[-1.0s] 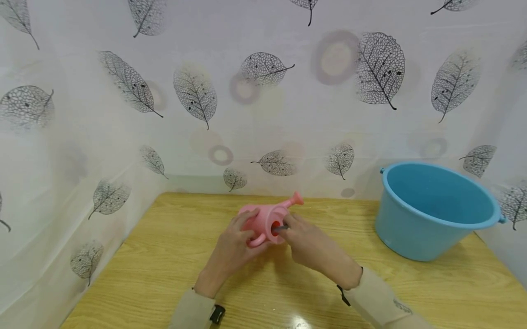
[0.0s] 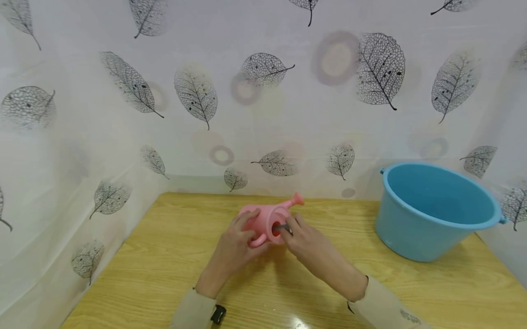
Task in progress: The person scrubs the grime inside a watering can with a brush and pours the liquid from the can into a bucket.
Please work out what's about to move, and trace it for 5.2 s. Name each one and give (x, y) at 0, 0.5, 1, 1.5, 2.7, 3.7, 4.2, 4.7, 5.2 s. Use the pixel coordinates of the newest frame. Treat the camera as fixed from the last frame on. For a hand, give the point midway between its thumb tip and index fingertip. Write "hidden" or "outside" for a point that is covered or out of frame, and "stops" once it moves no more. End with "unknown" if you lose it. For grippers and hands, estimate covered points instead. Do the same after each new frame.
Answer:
right hand: (290, 233) (295, 235) (295, 234) (291, 234) (289, 234) (286, 232) (278, 235) (285, 232) (293, 231)

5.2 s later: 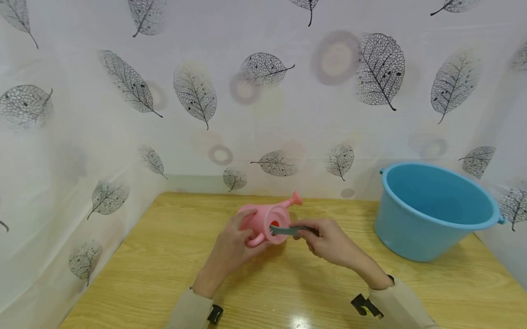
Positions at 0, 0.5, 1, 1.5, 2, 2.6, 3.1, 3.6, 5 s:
gray-blue scrub brush: (290, 231) (286, 230) (281, 230) (280, 229) (286, 228) (287, 229) (282, 230) (279, 229) (284, 229)
right hand: (293, 232) (289, 231) (280, 232) (278, 231) (289, 227) (291, 228) (282, 230) (278, 231) (287, 228)

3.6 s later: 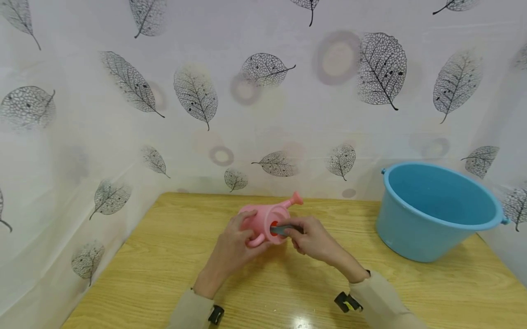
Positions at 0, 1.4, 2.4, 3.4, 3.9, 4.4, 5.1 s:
right hand: (279, 231) (288, 228) (277, 228) (292, 227) (293, 228) (285, 228) (280, 228)

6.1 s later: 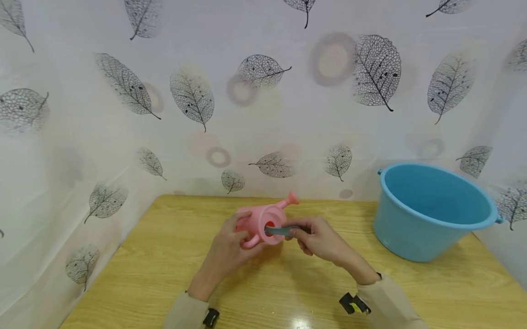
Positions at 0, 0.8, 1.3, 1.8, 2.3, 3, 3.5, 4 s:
right hand: (284, 230) (274, 232) (280, 232) (287, 232) (288, 231) (279, 235) (275, 236) (279, 234)

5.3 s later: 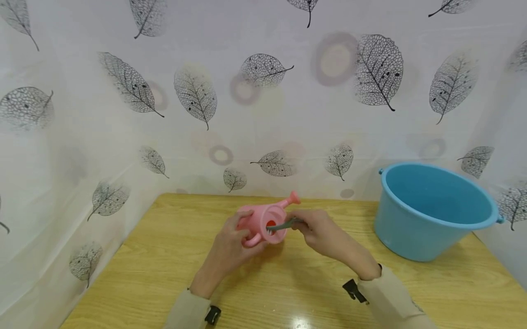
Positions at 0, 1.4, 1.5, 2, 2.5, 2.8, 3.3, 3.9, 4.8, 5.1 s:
gray-blue scrub brush: (285, 225) (282, 227) (283, 227) (286, 225) (283, 227) (280, 228) (277, 229) (280, 229) (275, 231) (274, 228)
right hand: (287, 225) (283, 230) (285, 229) (288, 226) (285, 229) (280, 230) (275, 230) (280, 233) (275, 236) (279, 235)

